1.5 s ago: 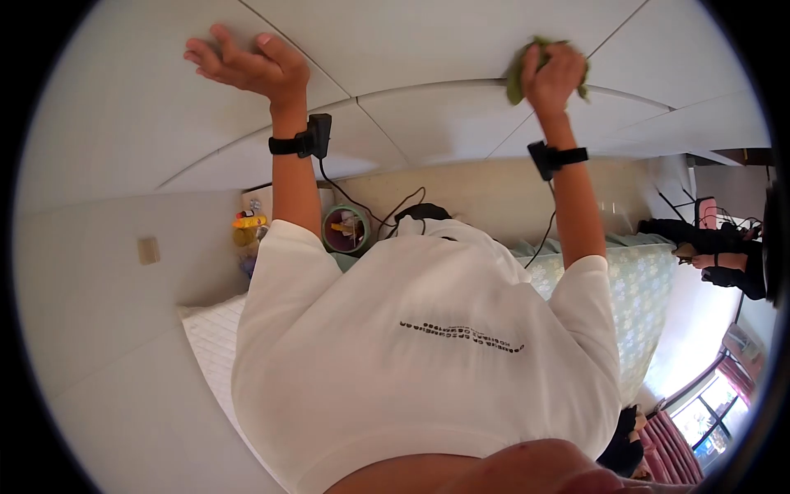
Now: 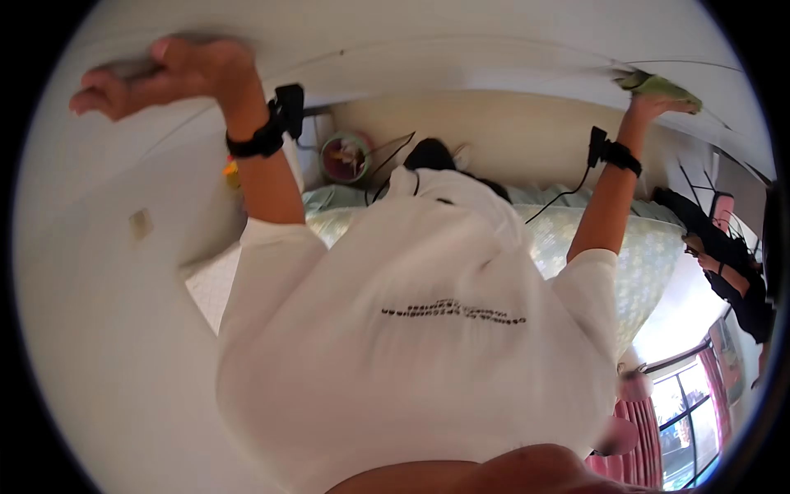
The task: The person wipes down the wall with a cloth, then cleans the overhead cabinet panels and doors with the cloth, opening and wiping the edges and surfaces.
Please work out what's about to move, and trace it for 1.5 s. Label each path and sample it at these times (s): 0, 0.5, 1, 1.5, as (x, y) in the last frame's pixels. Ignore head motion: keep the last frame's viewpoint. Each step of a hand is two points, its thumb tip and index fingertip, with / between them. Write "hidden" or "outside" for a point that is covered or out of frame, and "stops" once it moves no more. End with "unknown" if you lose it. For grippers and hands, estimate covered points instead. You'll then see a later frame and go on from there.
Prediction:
green cloth: (657, 88) (539, 54) (585, 77) (457, 68)
left hand: (161, 47)/(95, 68) (161, 39)/(88, 73) (185, 48)/(113, 67) (221, 49)/(149, 55)
right hand: (675, 90)/(689, 92) (518, 48)/(570, 50) (604, 74)/(595, 62) (494, 51)/(468, 37)

